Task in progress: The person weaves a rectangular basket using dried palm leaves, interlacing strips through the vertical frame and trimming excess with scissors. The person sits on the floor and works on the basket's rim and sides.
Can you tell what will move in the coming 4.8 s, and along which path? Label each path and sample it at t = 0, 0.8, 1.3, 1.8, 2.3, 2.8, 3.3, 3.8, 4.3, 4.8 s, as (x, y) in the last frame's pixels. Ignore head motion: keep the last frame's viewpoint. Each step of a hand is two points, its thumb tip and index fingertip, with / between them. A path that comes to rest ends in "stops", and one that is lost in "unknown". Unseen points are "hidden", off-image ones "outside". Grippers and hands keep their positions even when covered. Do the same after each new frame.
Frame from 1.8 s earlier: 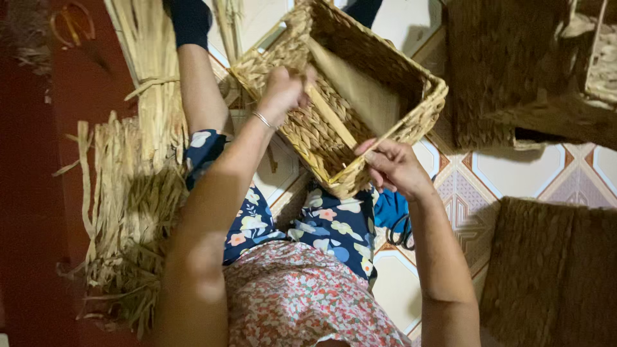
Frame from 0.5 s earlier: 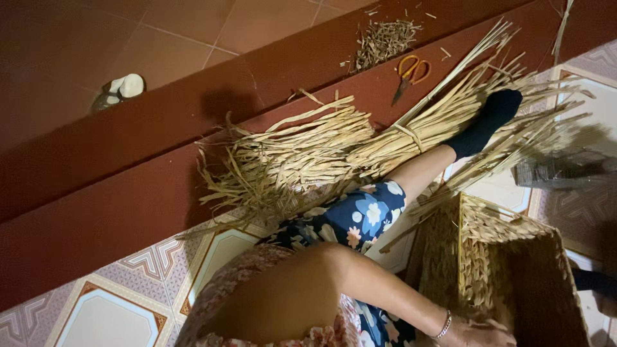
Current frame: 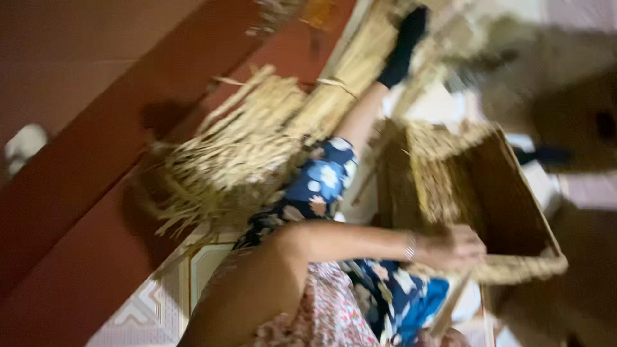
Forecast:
rectangular woven basket with unfinished rim: (472, 202) (503, 240) (520, 243) (508, 237) (503, 236) (505, 236) (512, 238) (508, 235) (507, 237) (515, 233)
long flat dried leaf strip: (451, 304) (420, 155) (445, 166) (475, 189) (537, 208) (537, 212) (535, 209) (494, 251) (400, 330) (470, 300)
left hand: (473, 266)/(474, 259) (429, 149)/(428, 151) (436, 123)/(446, 92) (478, 175)/(480, 194) (487, 280)/(491, 267) (473, 277)/(477, 264) (482, 278)/(486, 274) (492, 262)/(489, 264) (474, 283)/(484, 284) (480, 282)/(499, 276)
right hand: (422, 319)/(430, 316) (477, 293)/(485, 282) (501, 296)/(509, 282) (480, 291)/(495, 282) (479, 288)/(500, 290) (476, 289)/(484, 291) (485, 294)/(497, 297) outside outside (466, 297)/(461, 307)

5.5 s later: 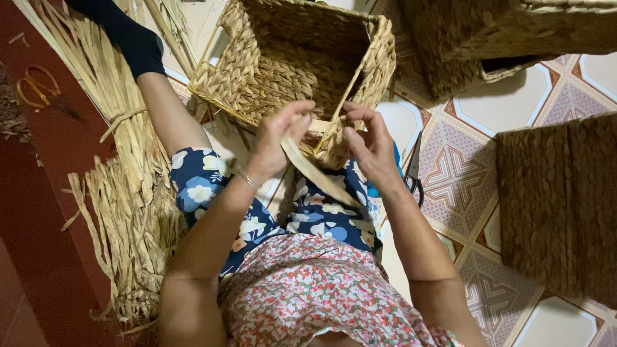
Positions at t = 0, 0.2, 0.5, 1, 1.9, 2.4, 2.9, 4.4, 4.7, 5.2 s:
long flat dried leaf strip: (299, 156) (261, 111) (197, 90) (215, 105) (266, 106) (270, 78) (265, 87) (343, 156) (347, 192) (320, 141)
left hand: (308, 118)/(313, 105) (268, 97)/(270, 90) (164, 73)/(160, 67) (165, 91)/(138, 70) (318, 134)/(313, 122) (318, 137)/(317, 123) (321, 135)/(322, 121) (329, 151)/(325, 141) (330, 153)/(322, 133) (321, 126)/(322, 120)
right hand: (346, 129)/(348, 118) (334, 131)/(346, 119) (331, 141)/(345, 126) (330, 144)/(344, 131) (327, 141)/(337, 134) (325, 142)/(331, 132) (336, 141)/(340, 143) (348, 165)/(354, 175) (346, 176)/(339, 182) (336, 132)/(350, 104)

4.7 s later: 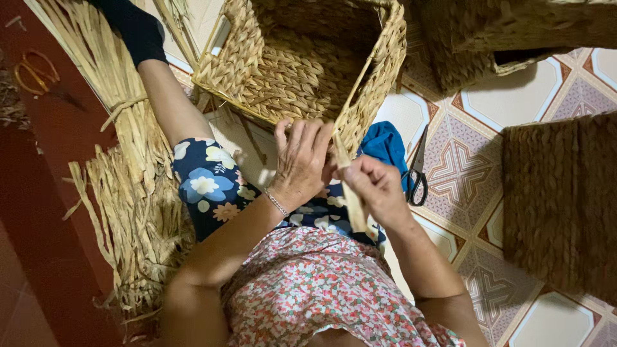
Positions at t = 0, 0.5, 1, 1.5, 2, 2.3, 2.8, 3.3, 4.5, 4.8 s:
rectangular woven basket with unfinished rim: (304, 60) (303, 60) (305, 67) (305, 67) (302, 65) (303, 66) (298, 68) (298, 67) (304, 75) (301, 71)
long flat dried leaf strip: (351, 188) (324, 136) (220, 73) (227, 79) (281, 71) (284, 82) (297, 93) (291, 92) (378, 185) (377, 197)
left hand: (334, 149)/(327, 128) (326, 120)/(326, 114) (192, 48)/(194, 59) (181, 72)/(169, 42) (290, 92)/(297, 112) (320, 136)/(316, 124) (326, 139)/(322, 123) (321, 141)/(320, 120) (325, 149)/(324, 138) (333, 149)/(330, 135)
right hand: (350, 172)/(342, 178) (341, 127)/(356, 98) (339, 139)/(353, 106) (337, 139)/(354, 108) (335, 139)/(342, 136) (335, 139)/(341, 136) (335, 139)/(340, 135) (333, 142)/(338, 133) (426, 230)/(425, 231) (408, 238)/(410, 227)

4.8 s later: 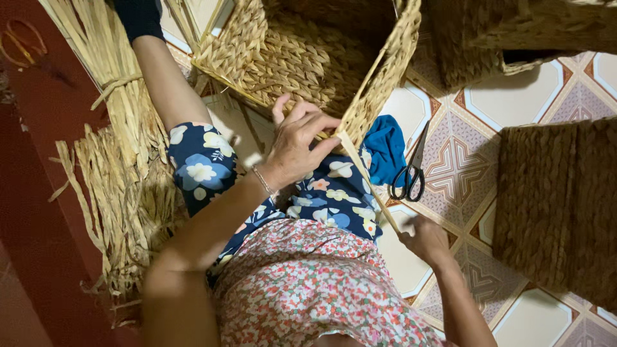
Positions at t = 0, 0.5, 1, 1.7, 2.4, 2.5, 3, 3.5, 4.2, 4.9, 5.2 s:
rectangular woven basket with unfinished rim: (310, 56) (310, 53) (295, 51) (314, 48) (293, 85) (296, 84) (296, 99) (300, 99) (291, 97) (289, 90) (286, 86)
long flat dried leaf strip: (374, 191) (345, 147) (339, 156) (260, 86) (273, 67) (237, 54) (260, 35) outside outside outside outside
left hand: (338, 142)/(337, 127) (333, 141)/(333, 119) (332, 143)/(328, 118) (280, 90)/(279, 101) (293, 57)/(311, 60) (271, 45)/(286, 39) outside (247, 3)/(267, 16) (366, 45)/(366, 31) (370, 49)/(370, 38) (372, 50)/(373, 35)
right hand: (403, 234)/(405, 222) (341, 156)/(348, 165) (337, 170)/(348, 179) (330, 144)/(371, 102) (387, 80)/(408, 36) (389, 70)/(411, 25) (381, 58)/(388, 40) (376, 58)/(386, 43) (380, 60)/(404, 51) (379, 65)/(398, 49) (382, 63)/(394, 64)

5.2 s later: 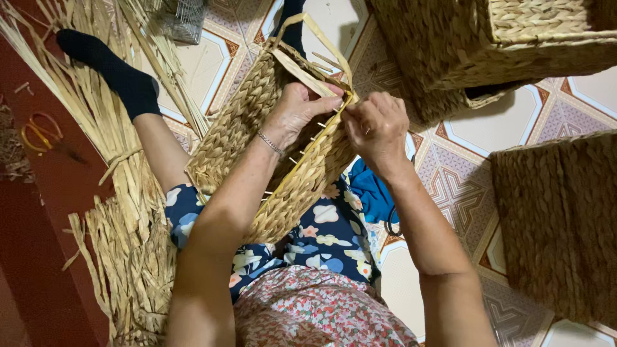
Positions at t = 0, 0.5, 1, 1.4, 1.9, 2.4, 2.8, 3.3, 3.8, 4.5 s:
long flat dried leaf strip: (301, 19) (304, 33) (330, 70) (374, 164) (351, 133) (386, 136) (258, 58) (272, 69) (297, 72) (319, 69)
left hand: (338, 105)/(338, 94) (346, 111)/(347, 100) (348, 108)/(345, 92) (339, 112)/(342, 105) (340, 122)/(340, 111) (344, 123)/(347, 101) (284, 66)/(291, 68) (230, 49)/(209, 18) (300, 88)/(308, 85) (343, 115)/(346, 101)
right hand: (345, 115)/(354, 115) (345, 119)/(348, 123) (379, 165)/(380, 165) (400, 221)/(399, 213) (352, 143)/(355, 149) (387, 134)/(385, 146) (355, 123)/(360, 103) (351, 121)/(359, 108) (350, 120)/(363, 102) (348, 127)/(359, 117)

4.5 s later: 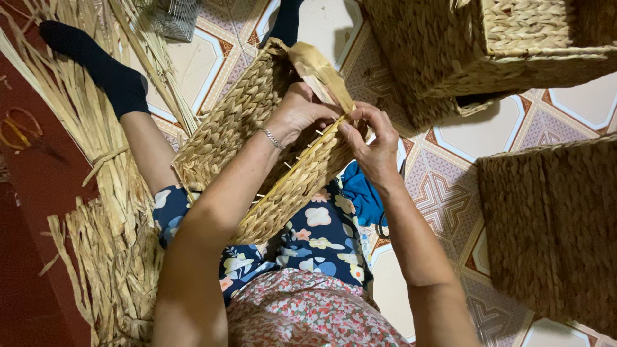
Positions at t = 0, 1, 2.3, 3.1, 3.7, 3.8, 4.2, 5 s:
long flat dried leaf strip: (313, 66) (329, 117) (327, 159) (275, 98) (293, 96) (294, 99) (304, 91) (321, 92)
left hand: (337, 113)/(340, 98) (325, 128)/(319, 127) (329, 139)/(320, 127) (248, 82)/(211, 57) (292, 107)/(297, 107) (313, 118)/(313, 117) (330, 129)/(315, 122) (339, 125)/(338, 111)
right hand: (343, 124)/(353, 115) (348, 183)/(354, 177) (323, 185)/(336, 190) (332, 133)/(355, 97) (336, 133)/(354, 98) (336, 132)/(354, 98) (331, 133)/(358, 114) (331, 132)/(338, 128)

